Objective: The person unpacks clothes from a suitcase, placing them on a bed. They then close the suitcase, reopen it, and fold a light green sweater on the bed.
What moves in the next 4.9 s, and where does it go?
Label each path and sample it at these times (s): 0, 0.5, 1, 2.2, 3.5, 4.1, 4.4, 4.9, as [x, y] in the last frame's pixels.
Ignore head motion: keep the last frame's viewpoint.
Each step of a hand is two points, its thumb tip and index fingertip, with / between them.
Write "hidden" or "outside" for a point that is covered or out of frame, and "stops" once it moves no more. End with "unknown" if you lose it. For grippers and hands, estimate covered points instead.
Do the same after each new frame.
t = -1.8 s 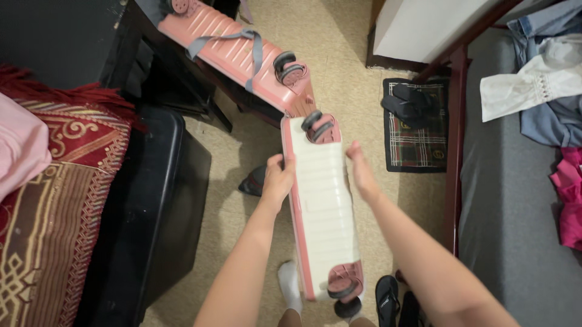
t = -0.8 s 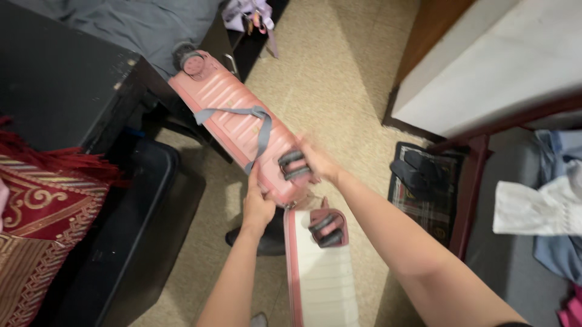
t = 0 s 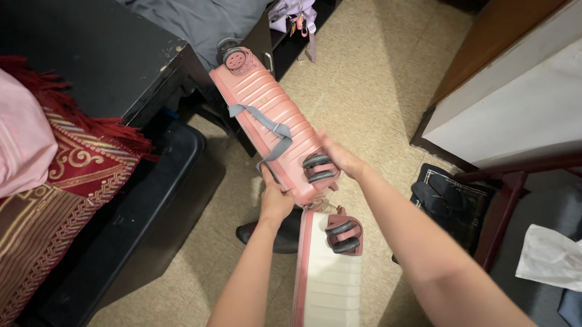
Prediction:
pink and white hard-shell suitcase: [300, 186] [307, 188] [321, 178] [336, 175] [281, 193] [263, 202] [263, 202] [268, 196]
left hand: [290, 193]/[256, 164] [299, 189]/[275, 165] [330, 173]/[320, 164] [392, 225]/[383, 223] [250, 262]/[247, 252] [229, 285]/[225, 273] [228, 275]/[220, 258] [218, 232]/[184, 224]
right hand: [327, 131]/[318, 144] [331, 122]/[342, 120] [303, 158]/[327, 137] [386, 251]/[401, 223] [349, 265]/[355, 252] [325, 269]/[328, 258] [324, 270]/[327, 253] [330, 253]/[336, 231]

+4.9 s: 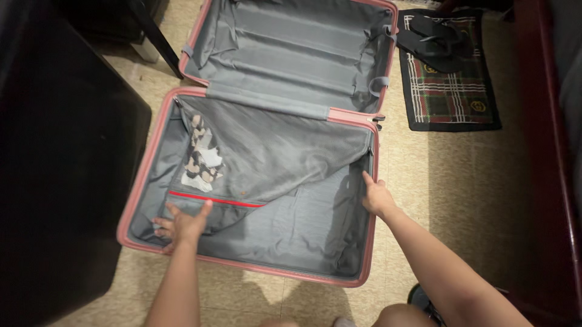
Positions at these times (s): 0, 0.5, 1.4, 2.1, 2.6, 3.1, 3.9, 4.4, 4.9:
pink and white hard-shell suitcase: [271, 132] [287, 118] [299, 118] [281, 112] stops
left hand: [215, 203]/[166, 203] [235, 164]/[209, 150] [220, 151]/[215, 129] [273, 157]/[280, 149] [263, 111]/[277, 103] [238, 169]/[245, 158] [238, 156]/[254, 140] [225, 143]/[237, 132] [253, 169]/[261, 144]
right hand: [367, 200]/[369, 172] [406, 144]/[425, 115] [303, 221]/[296, 215] [322, 161]/[314, 173] [385, 115]/[388, 110] [393, 184]/[397, 177] [335, 179]/[336, 145] [346, 167]/[344, 167] [363, 135]/[357, 138]

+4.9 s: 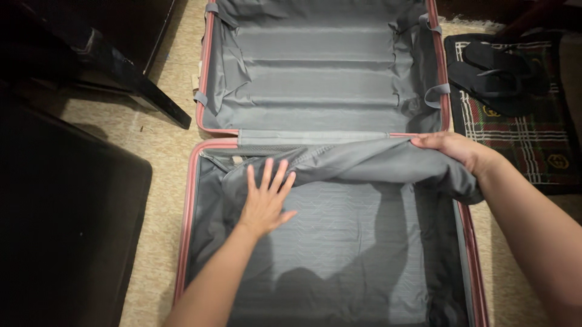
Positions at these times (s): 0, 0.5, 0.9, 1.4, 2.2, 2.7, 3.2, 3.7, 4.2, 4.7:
left hand: [287, 204]/[292, 174] [228, 146]/[240, 135] [254, 129]/[249, 112] [246, 165]/[255, 144] [265, 171]/[268, 131] [209, 149]/[232, 127] [223, 109]/[204, 107] [222, 110]/[195, 117] [209, 116]/[201, 128] [225, 126]/[221, 125]
right hand: [415, 139]/[406, 144] [410, 146]/[408, 145] [386, 128]/[395, 122] [415, 173]/[393, 148] [399, 116]/[415, 110] [422, 151]/[404, 125] [390, 116]/[401, 110] [425, 127]/[442, 117] [430, 99]/[439, 110] [415, 118]/[421, 114]

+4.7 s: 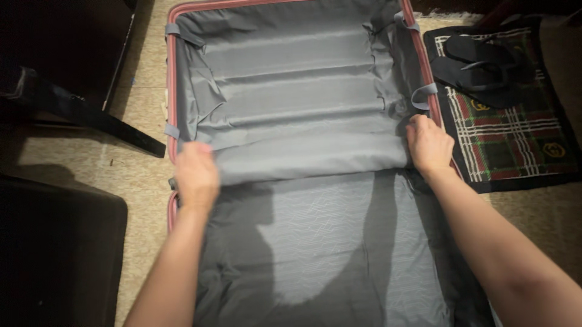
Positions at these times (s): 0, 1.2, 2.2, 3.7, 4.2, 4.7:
left hand: [207, 149]/[204, 147] [250, 174]/[225, 148] [273, 186]/[272, 183] [250, 199]/[250, 195] [251, 236]/[251, 225] outside
right hand: [408, 127]/[414, 123] [397, 166]/[407, 143] [349, 176]/[355, 171] [383, 198]/[377, 168] [379, 229]/[374, 205] outside

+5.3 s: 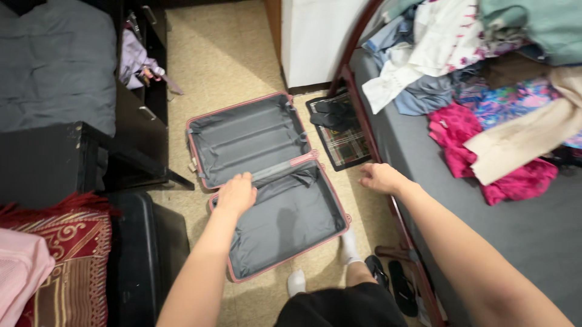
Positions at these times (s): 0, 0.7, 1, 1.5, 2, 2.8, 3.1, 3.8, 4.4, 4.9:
light green sweater: [537, 27] [537, 27] [537, 27] [537, 27] [537, 27] [537, 27] [537, 27] [551, 36] [539, 109] [539, 171]
left hand: [254, 189]/[247, 180] [295, 186]/[288, 168] [290, 181]/[284, 162] [245, 185]/[237, 171] [273, 168]/[269, 155] [399, 136]/[396, 126] [413, 123]/[410, 112] [464, 123]/[462, 88] [472, 165]/[460, 132] [455, 184]/[442, 153]
right hand: [361, 181]/[363, 169] [390, 178]/[391, 167] [390, 170]/[390, 158] [392, 160]/[394, 149] [407, 157]/[407, 145] [553, 166]/[554, 161] outside outside outside outside

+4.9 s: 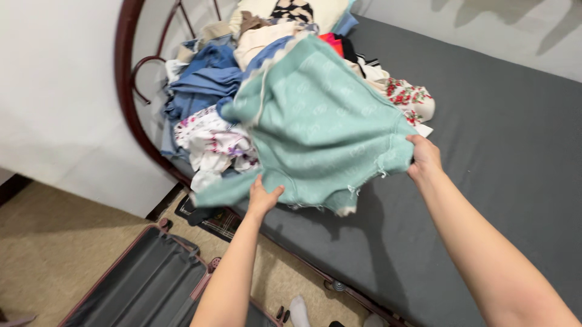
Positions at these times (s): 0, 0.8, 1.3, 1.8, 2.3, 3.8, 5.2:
light green sweater: [323, 127] [385, 220] [435, 168] [464, 219] [420, 178] [384, 157] [407, 186]
orange and pink striped garment: [332, 44] [309, 175] [315, 176] [322, 160] [322, 160] [326, 169] [339, 176]
left hand: [282, 188]/[257, 175] [318, 203]/[304, 195] [340, 159]/[328, 161] [407, 197]/[396, 198] [388, 88]/[386, 84] [310, 176]/[306, 174] [432, 220]/[436, 210]
right hand: [409, 137]/[406, 133] [466, 197]/[467, 193] [523, 121]/[522, 104] [544, 169]/[540, 154] [541, 153]/[550, 148] [354, 170]/[360, 165] [418, 197]/[421, 189]

